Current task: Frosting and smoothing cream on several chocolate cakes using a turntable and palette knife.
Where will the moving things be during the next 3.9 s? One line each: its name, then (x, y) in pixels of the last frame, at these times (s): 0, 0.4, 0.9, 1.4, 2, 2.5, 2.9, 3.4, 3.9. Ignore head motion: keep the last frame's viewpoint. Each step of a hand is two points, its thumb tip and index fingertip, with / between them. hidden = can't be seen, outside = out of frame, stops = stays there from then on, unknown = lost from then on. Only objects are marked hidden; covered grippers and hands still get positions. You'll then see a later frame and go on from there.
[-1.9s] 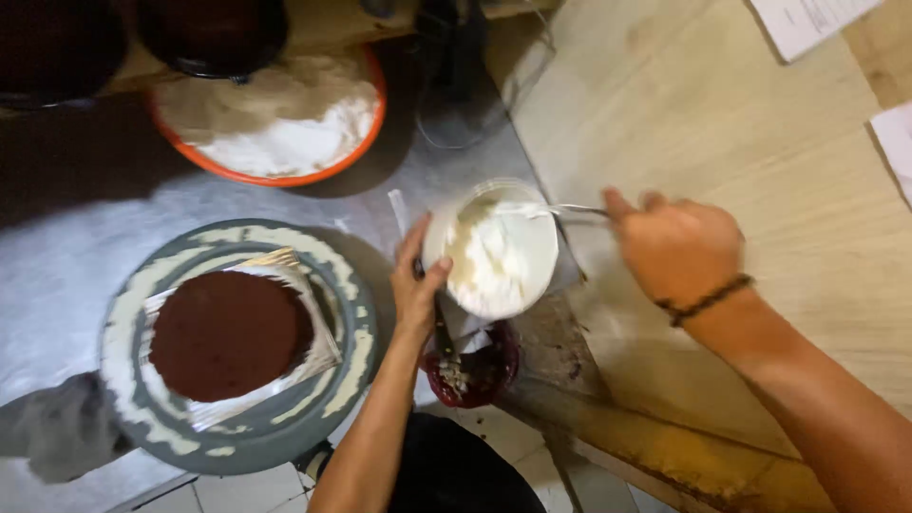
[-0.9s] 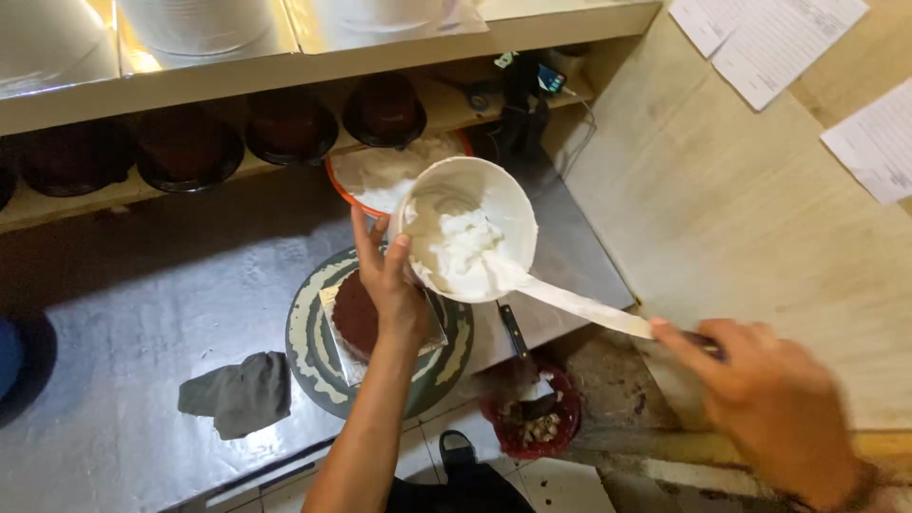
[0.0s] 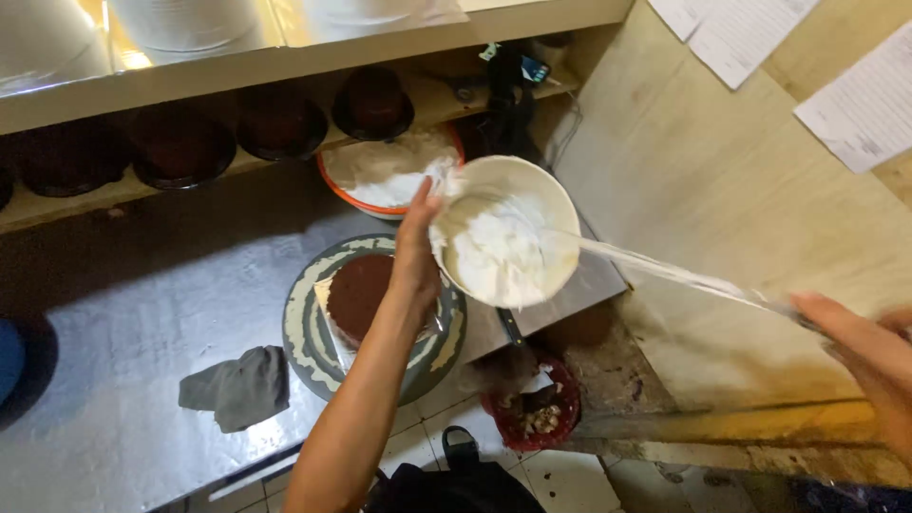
white plastic cream tub: (504, 231) (546, 288) (521, 261) (472, 252) (341, 133) (25, 240) (224, 245) (442, 223) (521, 206)
wooden-handled palette knife: (598, 279) (590, 269) (682, 236) (553, 259) (473, 284) (466, 304) (512, 255) (575, 236) (605, 280)
left hand: (437, 202)/(431, 175) (519, 227)/(511, 205) (463, 236)/(441, 185) (431, 227)/(410, 132) (244, 145)/(163, 78) outside (95, 323)/(53, 263) (411, 248)/(342, 151) (493, 208)/(430, 137)

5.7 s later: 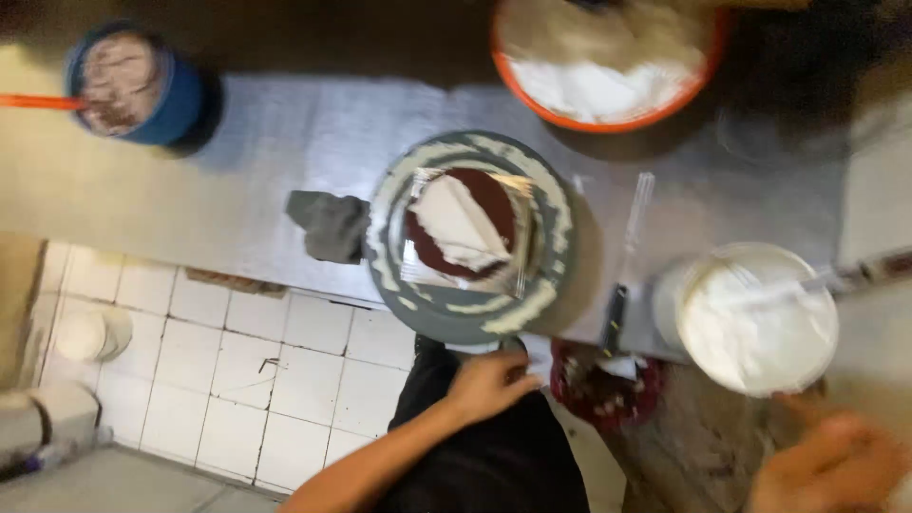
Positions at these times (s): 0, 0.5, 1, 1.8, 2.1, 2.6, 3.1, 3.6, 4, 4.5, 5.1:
black-handled long knife: (627, 265) (627, 265) (627, 265) (627, 265) (613, 269) (581, 255) (588, 271) (603, 276) (540, 293) (517, 297) (519, 334)
grey cloth: (329, 225) (347, 218) (328, 218) (299, 219) (308, 224) stops
worn green cake turntable: (470, 237) (470, 237) (470, 237) (470, 237) (458, 245) (459, 249) (455, 249) (454, 251) (454, 256) (453, 258) (453, 264)
chocolate cake on foil board: (460, 222) (460, 222) (460, 222) (460, 222) (460, 222) (453, 237) (459, 245) (464, 239) (460, 242) stops
left hand: (534, 374)/(531, 356) (347, 240)/(340, 215) (311, 279)/(331, 295) (290, 230)/(288, 205) (366, 262)/(370, 250) (381, 208)/(384, 199) (397, 195)/(400, 187) (384, 242)/(377, 226) (374, 260)/(384, 249) (390, 284)/(392, 274) (405, 310)/(413, 301)

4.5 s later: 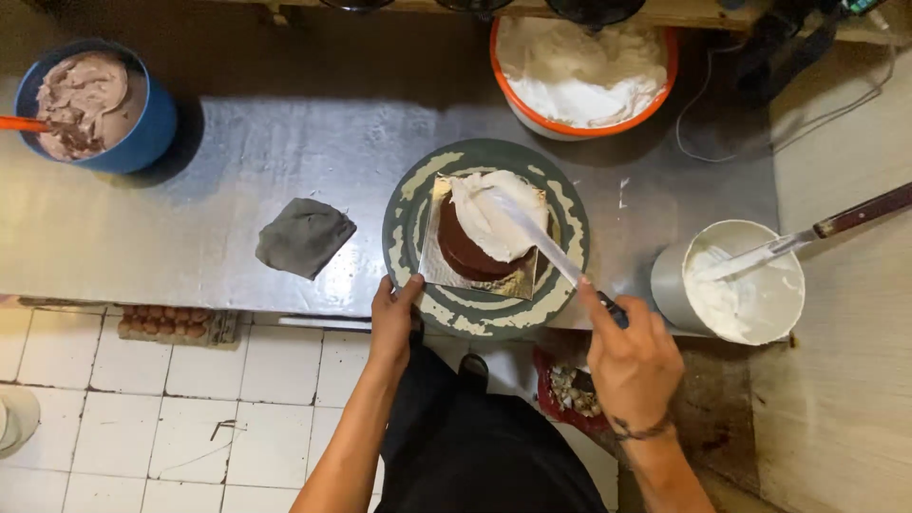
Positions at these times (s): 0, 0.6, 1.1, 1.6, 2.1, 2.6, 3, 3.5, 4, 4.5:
black-handled long knife: (561, 261) (572, 295) (596, 285) (568, 293) (565, 313) (599, 288) (568, 315) (575, 295) (564, 298) (557, 311)
left hand: (418, 274)/(411, 269) (437, 298)/(438, 292) (465, 309)/(467, 311) (400, 250)/(403, 242) (433, 298)/(435, 294) (422, 292)/(420, 281) (421, 295)/(420, 287) (435, 305)/(436, 300) (412, 287)/(415, 277) (438, 309)/(446, 313)
right hand: (599, 318)/(581, 281) (616, 353)/(602, 315) (613, 344)/(612, 304) (608, 346)/(590, 316) (607, 374)/(593, 333) (622, 359)/(620, 318) (623, 374)/(605, 339) (605, 358)/(598, 321) (601, 362)/(595, 322) (602, 376)/(586, 336)

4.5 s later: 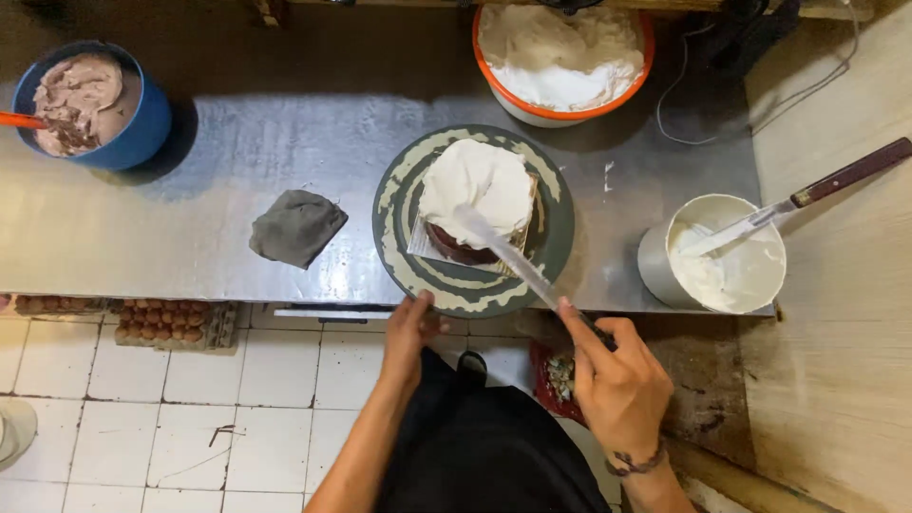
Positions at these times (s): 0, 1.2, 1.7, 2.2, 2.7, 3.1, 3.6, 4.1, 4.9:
black-handled long knife: (536, 281) (566, 270) (556, 278) (550, 278) (543, 279) (536, 282) (532, 285) (524, 282) (514, 329)
left hand: (424, 291)/(433, 297) (401, 281)/(404, 273) (393, 273)/(402, 265) (440, 302)/(447, 314) (436, 296)/(444, 320) (427, 295)/(444, 306) (453, 310)/(464, 325) (429, 297)/(443, 312) (404, 291)/(421, 286)
right hand: (581, 340)/(563, 300) (586, 338)/(583, 298) (593, 340)/(577, 303) (578, 347)/(572, 306) (566, 343)/(561, 301) (557, 344)/(553, 303) (550, 347)/(548, 303) (544, 346)/(543, 301) (540, 362)/(521, 331)

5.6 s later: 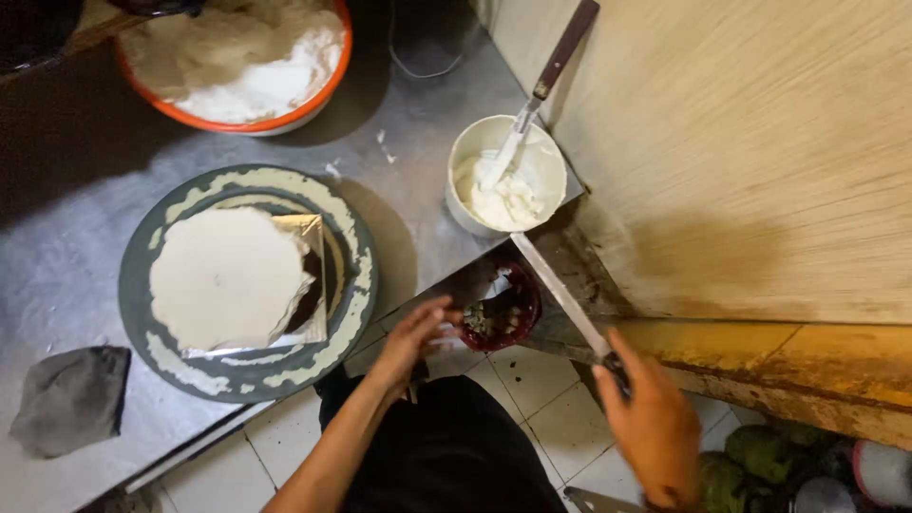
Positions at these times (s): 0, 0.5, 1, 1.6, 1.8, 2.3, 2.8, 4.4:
white plastic cream tub: (504, 177) (504, 178) (482, 180) (487, 179) (490, 193) stops
black-handled long knife: (577, 316) (596, 134) (539, 185) (518, 263) (511, 246) (342, 292) outside (513, 174)
worn green cake turntable: (248, 282) (248, 282) (248, 282) (248, 282) (248, 282) (265, 279) (243, 290) (267, 285)
chocolate cake on foil board: (235, 279) (235, 279) (235, 279) (235, 279) (235, 279) (255, 271) (229, 279) (269, 270)
left hand: (439, 316)/(450, 302) (444, 225)/(444, 218) (417, 227)/(431, 218) (423, 235)/(438, 221) (431, 307)/(426, 284) (288, 374)/(296, 348) (229, 394)/(225, 360) (411, 416)/(415, 370)
right hand: (595, 362)/(604, 324) (579, 174)/(584, 163) (565, 195)/(570, 189) (543, 280)/(543, 278) (544, 266)/(543, 265) unknown

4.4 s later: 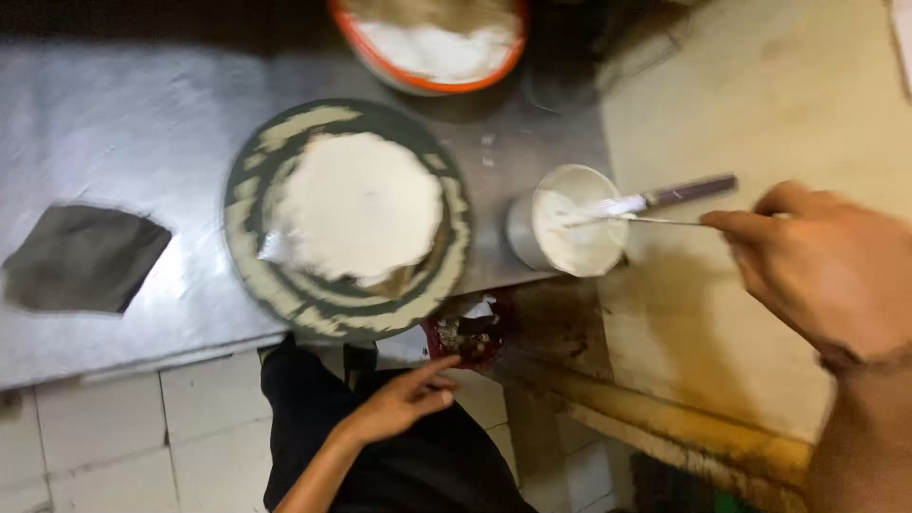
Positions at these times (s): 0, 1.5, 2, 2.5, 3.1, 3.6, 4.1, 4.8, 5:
black-handled long knife: (684, 222) hidden (258, 220) (268, 218) (256, 243) (328, 249) (687, 208) (612, 305) (596, 306)
chocolate cake on foil board: (358, 207) (380, 192) (380, 202) (370, 207) (359, 207) (367, 195) (369, 211) stops
left hand: (448, 394)/(453, 353) (341, 318)/(359, 295) (378, 318)/(378, 300) (366, 307)/(369, 298) (308, 280)/(315, 272) (315, 276)/(333, 271) (412, 355)/(429, 340) (563, 306)/(524, 260) (551, 306)/(519, 263)

